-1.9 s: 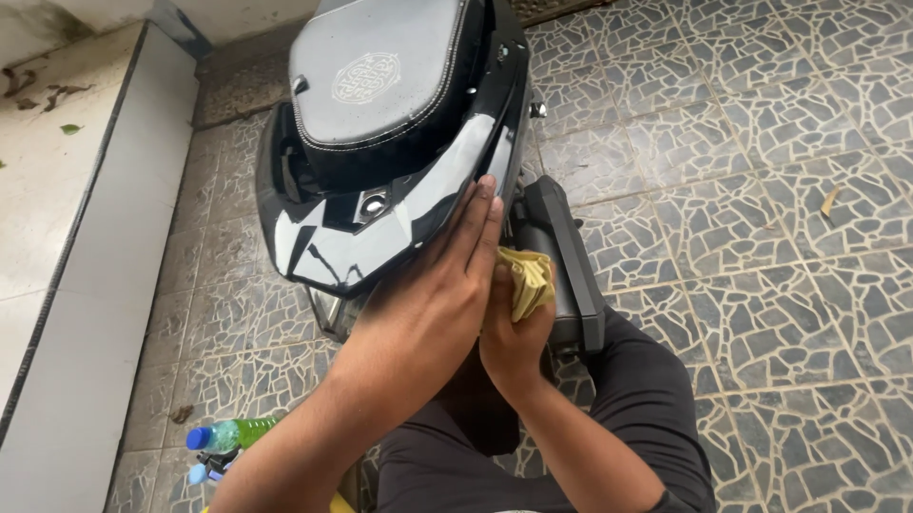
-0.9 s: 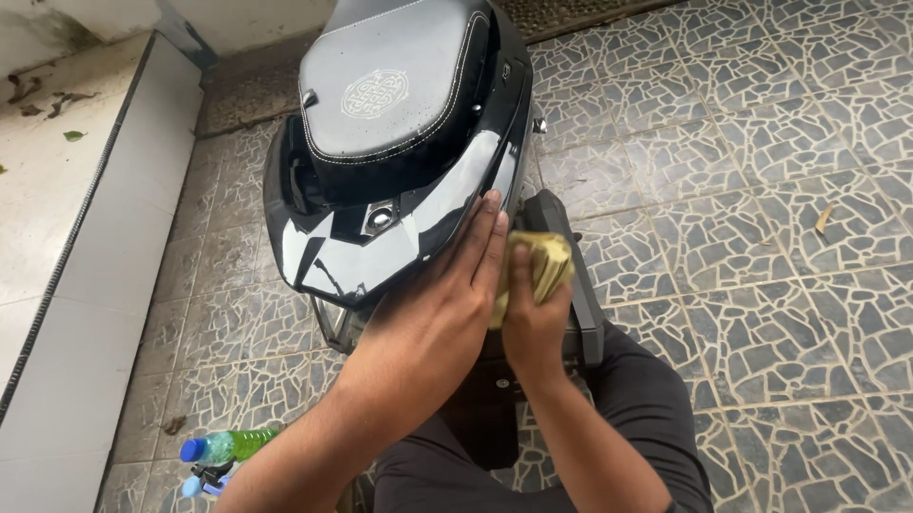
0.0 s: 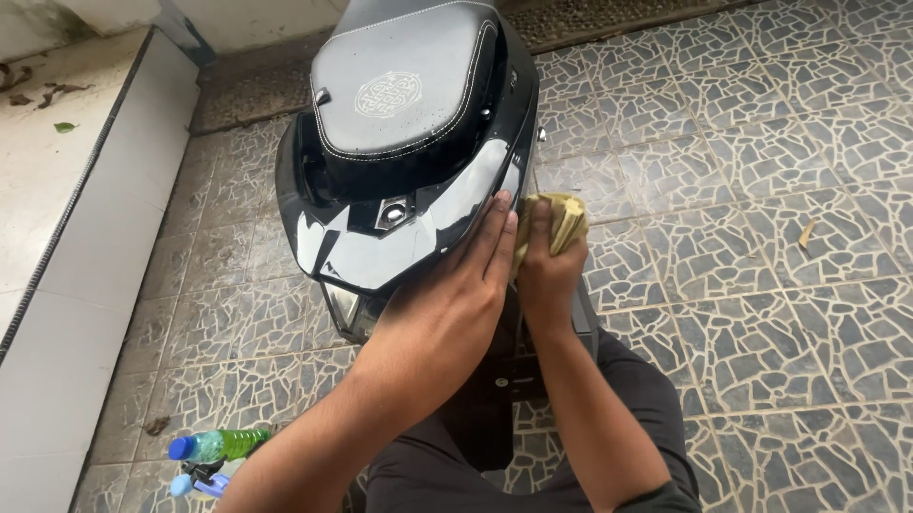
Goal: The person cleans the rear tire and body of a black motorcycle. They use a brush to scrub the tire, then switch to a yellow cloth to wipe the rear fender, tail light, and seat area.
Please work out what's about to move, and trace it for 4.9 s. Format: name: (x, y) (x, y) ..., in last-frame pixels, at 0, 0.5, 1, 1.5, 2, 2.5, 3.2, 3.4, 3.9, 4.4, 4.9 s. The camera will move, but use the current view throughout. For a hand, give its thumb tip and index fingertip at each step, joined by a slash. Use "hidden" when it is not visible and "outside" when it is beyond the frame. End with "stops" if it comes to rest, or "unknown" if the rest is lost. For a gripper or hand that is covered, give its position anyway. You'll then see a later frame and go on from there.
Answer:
yellow cloth: (556, 225) (557, 223) (546, 277) (546, 276) (555, 255) (549, 251) (559, 199) (554, 221) (575, 255) (571, 256) (583, 225)
left hand: (476, 287)/(505, 211) (480, 285)/(506, 211) (480, 287)/(508, 212) (478, 287)/(507, 211) (474, 285)/(506, 211) (479, 287)/(513, 213) (478, 288)/(519, 210) (482, 288)/(520, 210) (509, 278)/(549, 207) (509, 277)/(555, 212) (500, 270)/(553, 207)
right hand: (537, 208)/(534, 216) (539, 213)/(532, 231) (520, 283)/(519, 266) (515, 270)/(522, 251) (532, 248)/(539, 228) (526, 244)/(532, 225) (540, 195)/(547, 194) (532, 216)/(534, 205) (544, 247)/(548, 236) (555, 251)/(562, 233) (561, 218)/(572, 208)

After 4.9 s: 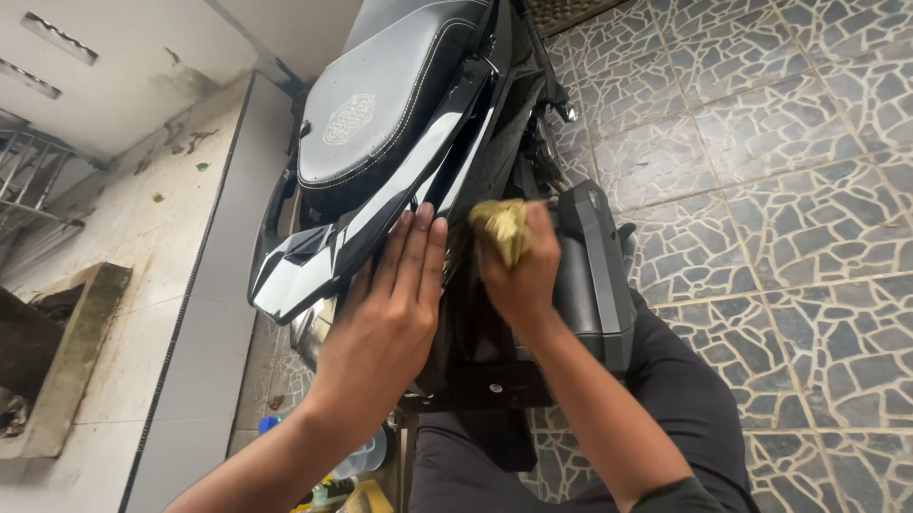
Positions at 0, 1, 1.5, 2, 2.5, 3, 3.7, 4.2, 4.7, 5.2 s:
yellow cloth: (502, 229) (501, 238) (500, 235) (508, 224) (500, 245) (497, 250) (490, 272) (492, 268) (481, 281) (472, 232)
left hand: (408, 290)/(440, 221) (400, 300)/(434, 226) (397, 301)/(425, 229) (398, 300)/(428, 229) (402, 304)/(431, 232) (403, 303)/(434, 233) (401, 309)/(429, 238) (400, 306)/(425, 236) (404, 317)/(420, 241) (381, 333)/(362, 292)
right hand: (478, 226)/(485, 215) (473, 231)/(480, 225) (474, 236)/(486, 229) (483, 220)/(491, 212) (471, 238)/(479, 235) (467, 248)/(476, 240) (470, 270)/(472, 265) (472, 264)/(471, 260) (459, 280)/(454, 275) (447, 230)/(456, 230)

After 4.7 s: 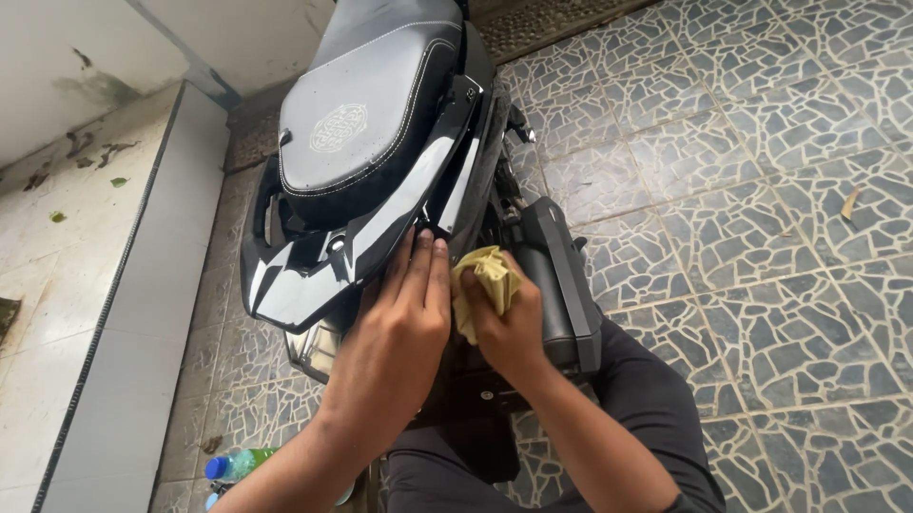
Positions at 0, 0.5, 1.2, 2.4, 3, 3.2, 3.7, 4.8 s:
yellow cloth: (486, 282) (484, 235) (394, 303) (376, 300) (359, 312) (362, 312) (381, 310) (388, 321)
left hand: (411, 313)/(437, 239) (394, 328)/(381, 286) (320, 342)/(297, 320) (333, 333)/(309, 303) (281, 350)/(279, 278) (284, 357)/(287, 282) (330, 341)/(317, 310) (332, 340)/(328, 312)
right hand: (465, 280)/(460, 275) (460, 231)/(466, 231) (364, 317)/(392, 301) (353, 306)/(362, 293) (323, 312)/(356, 317) (324, 312)/(359, 317) (358, 318)/(349, 278) (360, 325)/(362, 293)

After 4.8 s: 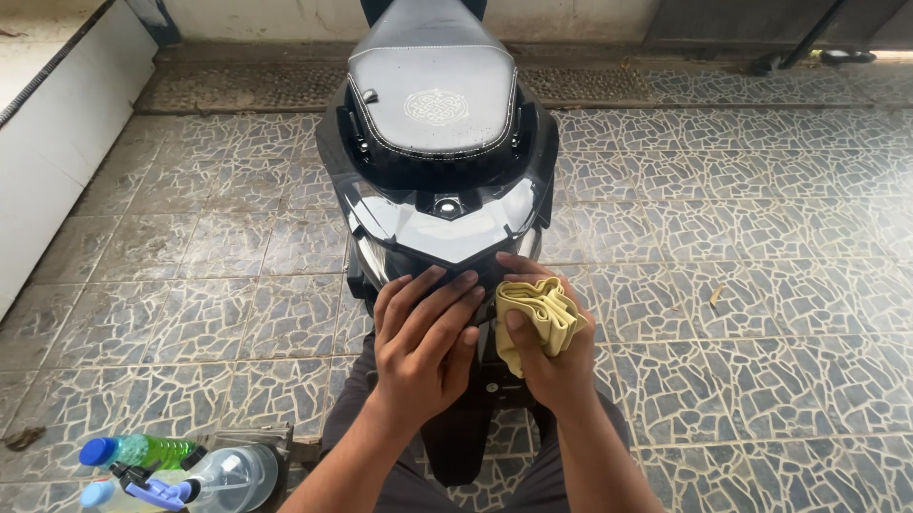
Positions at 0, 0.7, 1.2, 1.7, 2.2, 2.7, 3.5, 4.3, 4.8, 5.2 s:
yellow cloth: (538, 316) (539, 317) (539, 317) (539, 317) (540, 319) (540, 319) (549, 315) (540, 321) (531, 336) (542, 327)
right hand: (505, 313)/(506, 283) (504, 317)/(506, 284) (505, 318)/(507, 283) (504, 317)/(507, 284) (504, 318)/(508, 283) (505, 319)/(508, 284) (519, 293)/(538, 291) (516, 306)/(539, 289) (508, 322)/(533, 305) (515, 317)/(543, 291)

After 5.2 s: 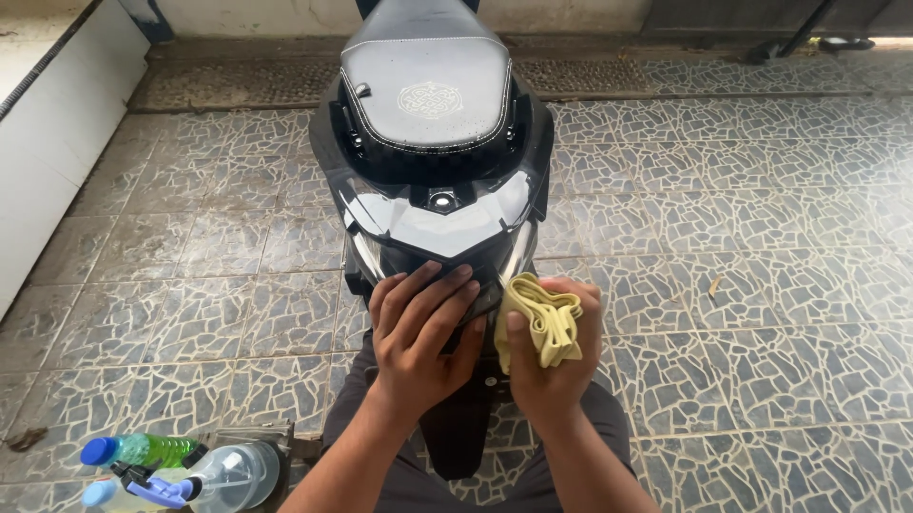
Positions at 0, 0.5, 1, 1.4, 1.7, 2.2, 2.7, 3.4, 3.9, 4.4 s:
yellow cloth: (541, 321) (522, 329) (529, 325) (527, 327) (531, 325) (524, 328) (543, 305) (534, 320) (541, 314) (525, 330)
right hand: (513, 311)/(542, 285) (509, 329)/(532, 277) (524, 322)/(543, 281) (521, 323)/(522, 321) (516, 321)/(528, 314) (504, 327)/(522, 308) (515, 296)/(537, 297) (505, 310)/(527, 307) (523, 308)/(540, 299) (507, 328)/(520, 311)

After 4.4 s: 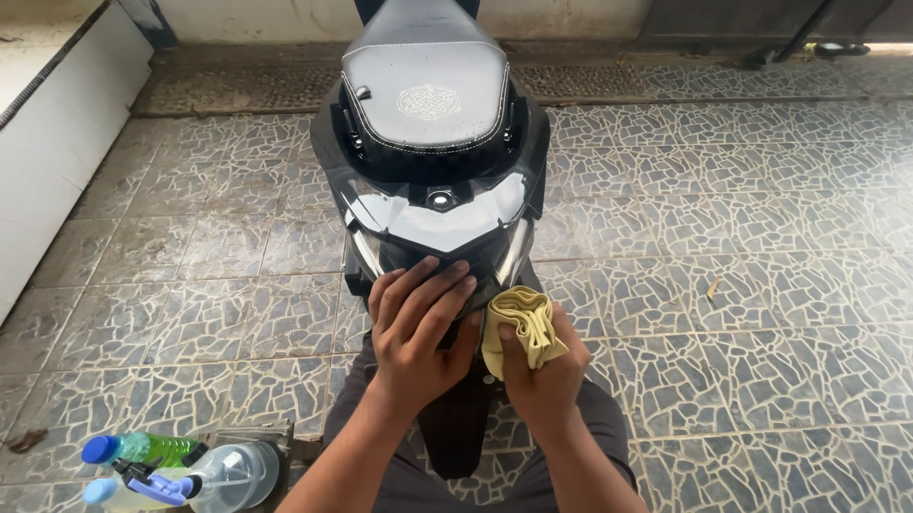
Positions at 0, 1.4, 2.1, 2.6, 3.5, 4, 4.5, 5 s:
yellow cloth: (522, 326) (547, 307) (532, 329) (564, 322) (568, 302) (594, 256) (572, 277) (538, 305)
left hand: (477, 307)/(472, 282) (481, 310)/(478, 282) (498, 295)/(471, 289) (516, 280)/(466, 286) (538, 289)/(539, 234) (563, 268)/(578, 213) (549, 273)/(580, 216) (529, 387)/(544, 363)
right hand: (505, 325)/(517, 308) (532, 292)/(546, 266) (507, 319)/(533, 289) (548, 309)/(565, 281) (564, 299)/(554, 315) (591, 249)/(588, 237) (563, 275)/(562, 264) (527, 306)/(539, 297)

